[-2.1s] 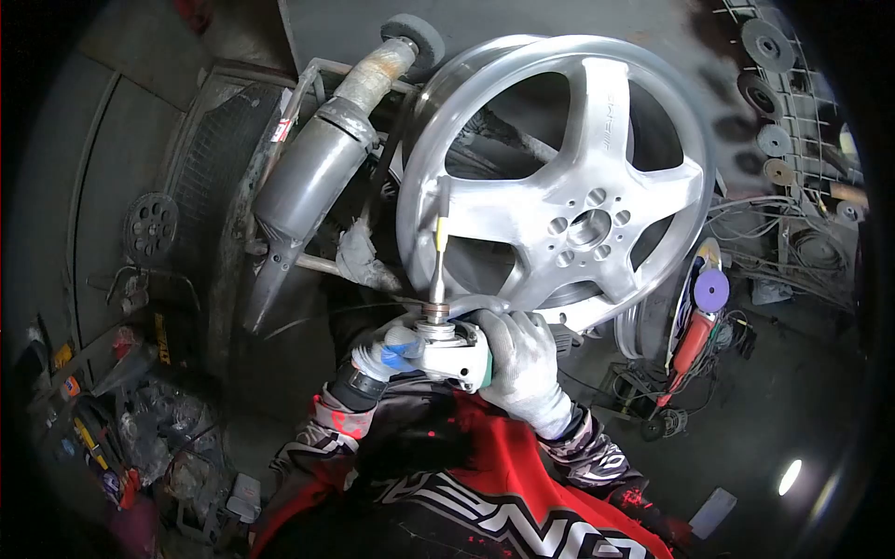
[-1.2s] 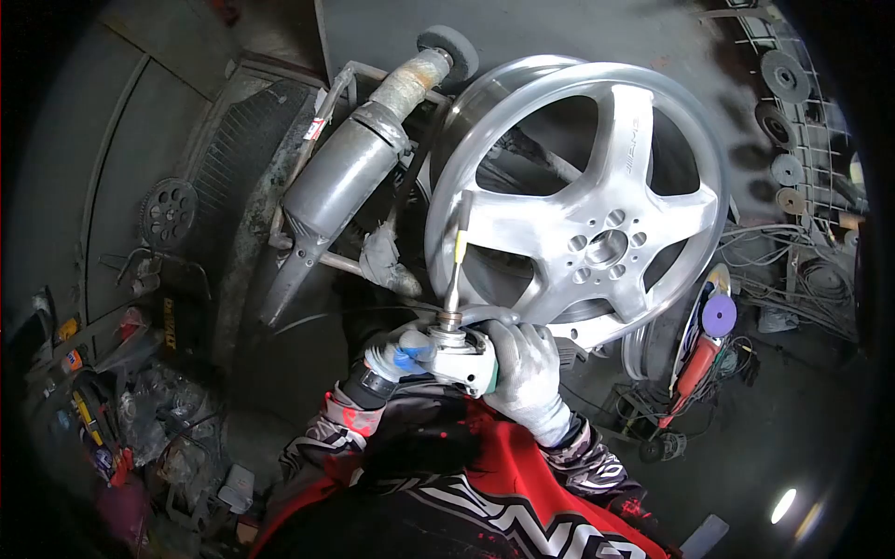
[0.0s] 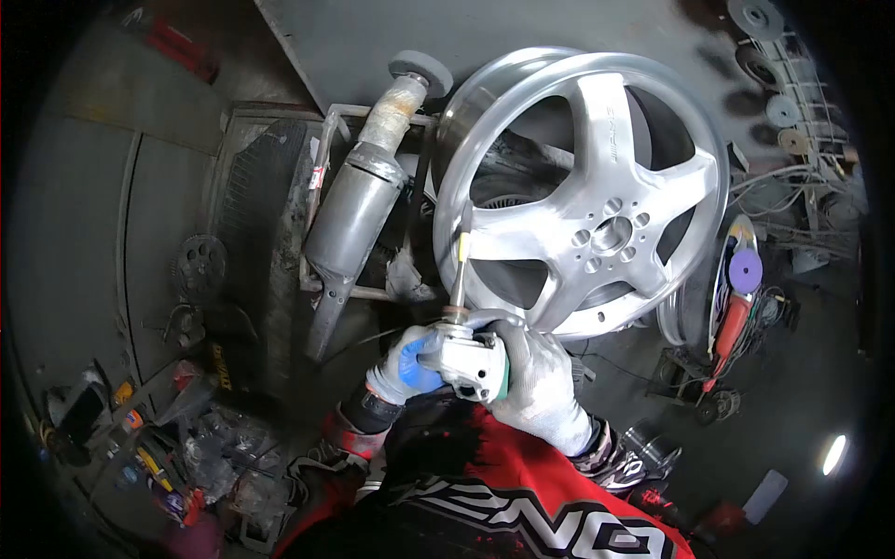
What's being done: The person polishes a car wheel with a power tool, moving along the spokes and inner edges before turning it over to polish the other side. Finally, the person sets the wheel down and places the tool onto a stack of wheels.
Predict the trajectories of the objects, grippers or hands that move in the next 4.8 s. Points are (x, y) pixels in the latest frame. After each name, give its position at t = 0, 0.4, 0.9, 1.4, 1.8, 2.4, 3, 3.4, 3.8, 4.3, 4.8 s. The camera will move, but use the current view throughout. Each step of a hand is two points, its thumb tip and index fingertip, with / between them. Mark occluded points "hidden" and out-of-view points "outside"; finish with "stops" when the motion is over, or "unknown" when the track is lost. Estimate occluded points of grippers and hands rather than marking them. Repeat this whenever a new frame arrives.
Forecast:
green and silver angle grinder with polishing shaft: (470, 363) (454, 377) (440, 377) (429, 375) (436, 368) (448, 371) (467, 365) (466, 364) (455, 370) (469, 365) (506, 361)
left hand: (424, 333)/(468, 329) (405, 335)/(454, 338) (403, 346)/(431, 348) (399, 338)/(438, 338) (393, 318)/(442, 330) (417, 343)/(444, 329) (426, 327)/(464, 328) (440, 339)/(463, 327) (419, 335)/(457, 337) (431, 329)/(465, 329) (473, 320)/(505, 321)
right hand: (485, 375)/(499, 328) (470, 385)/(488, 343) (459, 385)/(479, 342) (444, 383)/(469, 341) (441, 383)/(469, 334) (447, 380)/(471, 334) (466, 377)/(489, 324) (462, 375)/(485, 327) (457, 382)/(475, 338) (470, 378)/(490, 329) (501, 381)/(527, 319)

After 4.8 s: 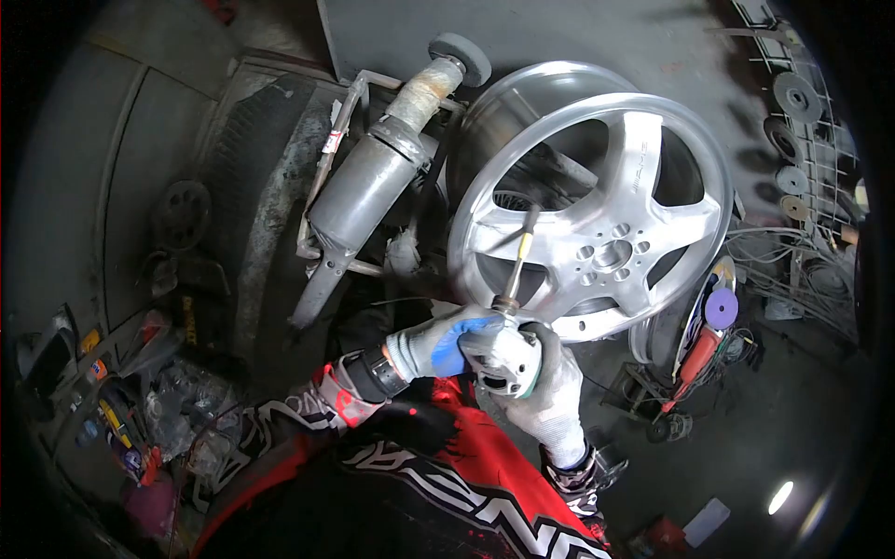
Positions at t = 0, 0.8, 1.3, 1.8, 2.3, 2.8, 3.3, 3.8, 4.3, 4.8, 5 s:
green and silver angle grinder with polishing shaft: (505, 358) (506, 366) (457, 375) (432, 359) (438, 349) (441, 340) (432, 351) (443, 356) (449, 352) (514, 348) (522, 352)
left hand: (479, 314)/(508, 320) (478, 336)/(506, 331) (426, 332)/(465, 341) (415, 349)/(424, 331) (407, 316)/(425, 315) (428, 333)/(432, 315) (415, 316)/(422, 317) (416, 316)/(437, 323) (434, 334)/(444, 331) (493, 301)/(527, 312) (500, 300)/(533, 310)
right hand: (496, 376)/(531, 322) (505, 377)/(533, 339) (460, 384)/(490, 344) (460, 373)/(494, 335) (463, 369)/(492, 334) (461, 362)/(493, 326) (462, 373)/(489, 336) (459, 374)/(490, 338) (464, 372)/(500, 332) (512, 369)/(542, 325) (522, 373)/(552, 324)

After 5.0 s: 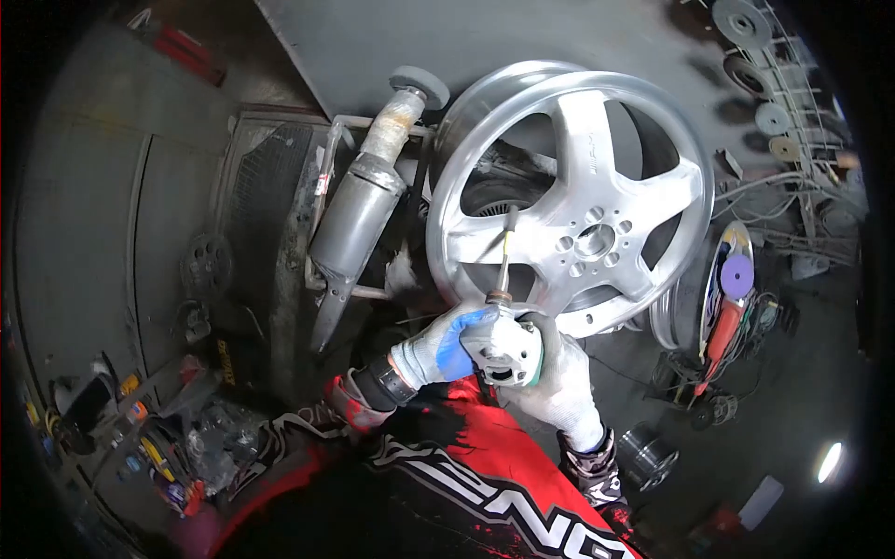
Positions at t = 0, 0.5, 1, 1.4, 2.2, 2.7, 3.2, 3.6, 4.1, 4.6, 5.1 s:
green and silver angle grinder with polishing shaft: (505, 348) (492, 354) (519, 349) (532, 342) (523, 345) (525, 347) (486, 362) (555, 348) (479, 365) (605, 372) (612, 366)
left hand: (477, 302)/(515, 308) (458, 313)/(500, 312) (494, 304)/(526, 303) (509, 295)/(535, 296) (495, 300)/(525, 297) (497, 299)/(528, 300) (448, 326)/(487, 317) (530, 303)/(562, 308) (436, 340)/(483, 329) (594, 359)/(614, 328) (578, 381)/(579, 335)
right hand: (507, 368)/(527, 316) (496, 374)/(510, 317) (518, 371)/(529, 309) (529, 375)/(544, 306) (519, 375)/(535, 310) (521, 378)/(539, 311) (489, 387)/(504, 323) (553, 371)/(573, 313) (496, 378)/(499, 332) (563, 394)/(590, 342) (576, 409)/(598, 348)

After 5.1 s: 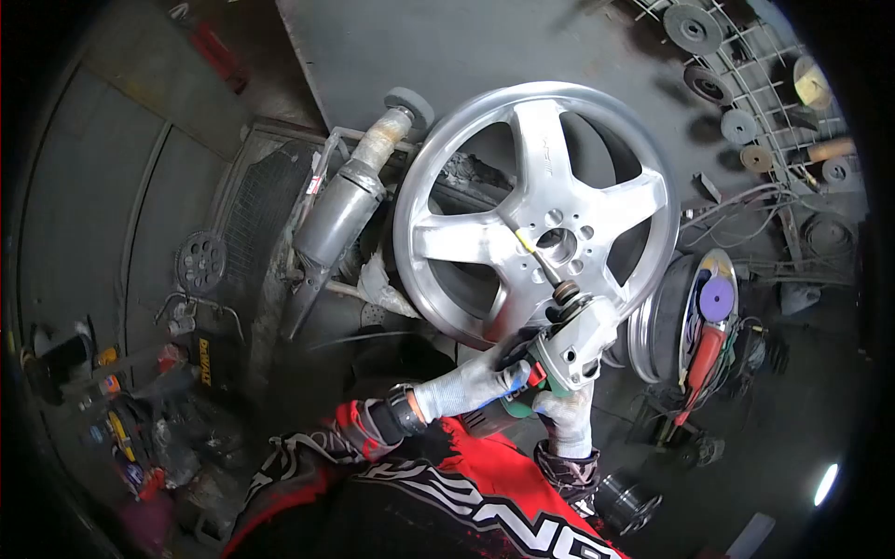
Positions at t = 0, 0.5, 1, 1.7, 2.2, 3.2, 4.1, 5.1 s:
green and silver angle grinder with polishing shaft: (566, 356) (512, 372) (520, 365) (542, 362) (546, 354) (487, 368) (484, 372) (460, 375)
left hand: (528, 368)/(536, 332) (515, 353)/(525, 330) (559, 325)/(537, 322) (574, 317)/(564, 302) (581, 323)/(555, 304) (525, 335)/(490, 331) (526, 336)/(511, 338) (500, 340)/(482, 343)
right hand: (525, 397)/(550, 336) (557, 350)/(541, 327) (562, 338)/(548, 314) (579, 334)/(567, 313) (585, 329)/(573, 304) (524, 345)/(508, 321) (521, 354)/(514, 331) (500, 361)/(494, 337)

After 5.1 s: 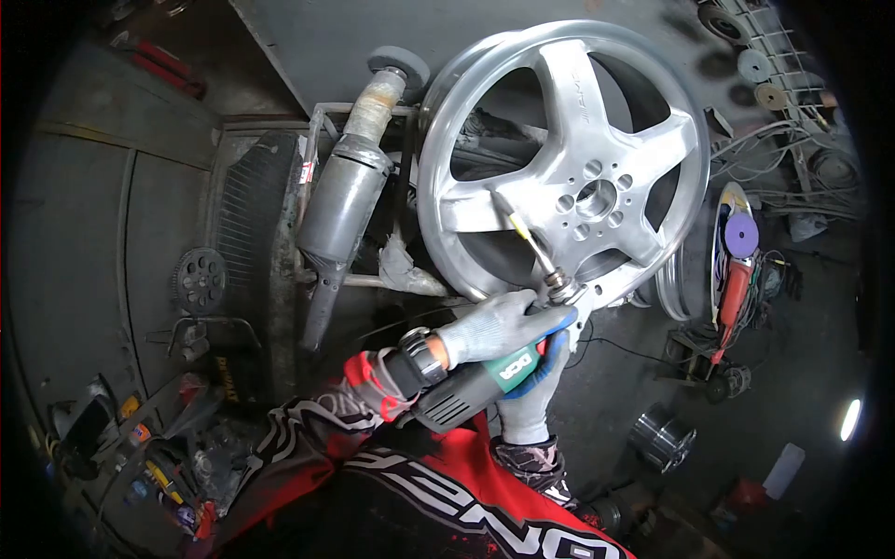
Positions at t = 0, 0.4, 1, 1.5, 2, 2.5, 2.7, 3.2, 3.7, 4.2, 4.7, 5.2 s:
green and silver angle grinder with polishing shaft: (517, 356) (510, 359) (499, 363) (508, 362) (525, 359) (572, 337) (596, 319) (593, 336) (616, 320) (629, 303) (631, 299) (625, 306)
left hand: (558, 313)/(533, 316) (552, 311)/(540, 314) (539, 315)/(542, 315) (547, 308)/(551, 307) (561, 330)/(579, 311) (612, 290)/(618, 286) (631, 279)/(648, 265) (615, 295)/(622, 277) (645, 280)/(632, 261) (655, 272)/(631, 249) (656, 251)/(628, 246) (646, 261)/(620, 256)
right hand: (558, 334)/(546, 308) (533, 336)/(522, 322) (527, 335)/(542, 309) (535, 332)/(554, 310) (560, 333)/(575, 312) (609, 307)/(612, 288) (632, 290)/(633, 270) (627, 305)/(608, 284) (645, 287)/(626, 264) (656, 268)/(633, 245) (660, 264)/(639, 244) (652, 271)/(628, 252)

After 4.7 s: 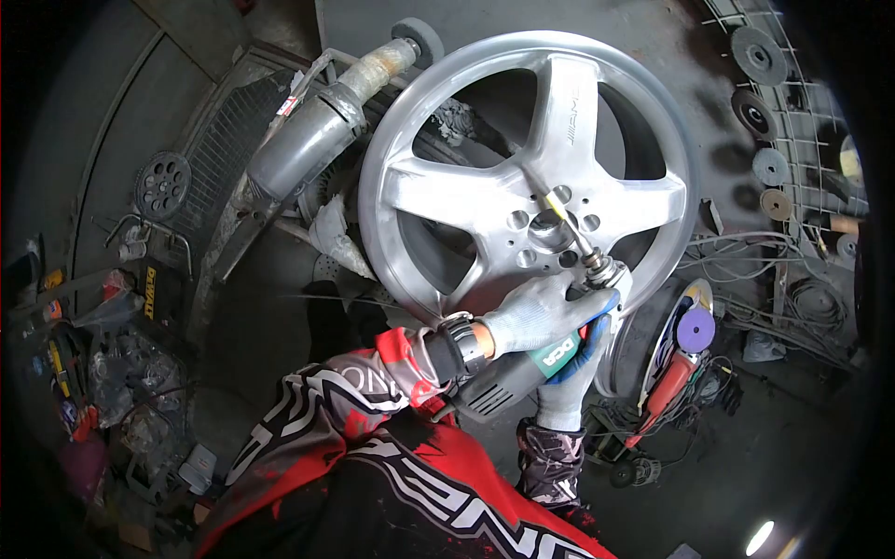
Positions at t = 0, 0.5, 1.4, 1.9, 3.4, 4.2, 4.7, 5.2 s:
green and silver angle grinder with polishing shaft: (558, 345) (549, 351) (549, 346) (538, 362) (540, 346) (506, 360) (502, 345) (485, 337)
left hand: (601, 302)/(573, 291) (587, 309)/(561, 298) (590, 306)/(593, 291) (573, 317)/(582, 307) (573, 296)/(591, 295) (532, 311)/(557, 297) (532, 282)/(564, 294) (528, 279)/(553, 299)
right hand: (601, 319)/(585, 293) (590, 324)/(570, 296) (586, 321)/(574, 295) (585, 334)/(577, 315) (556, 328)/(610, 315) (509, 338)/(577, 329) (513, 328)/(589, 331) (503, 316)/(572, 322)

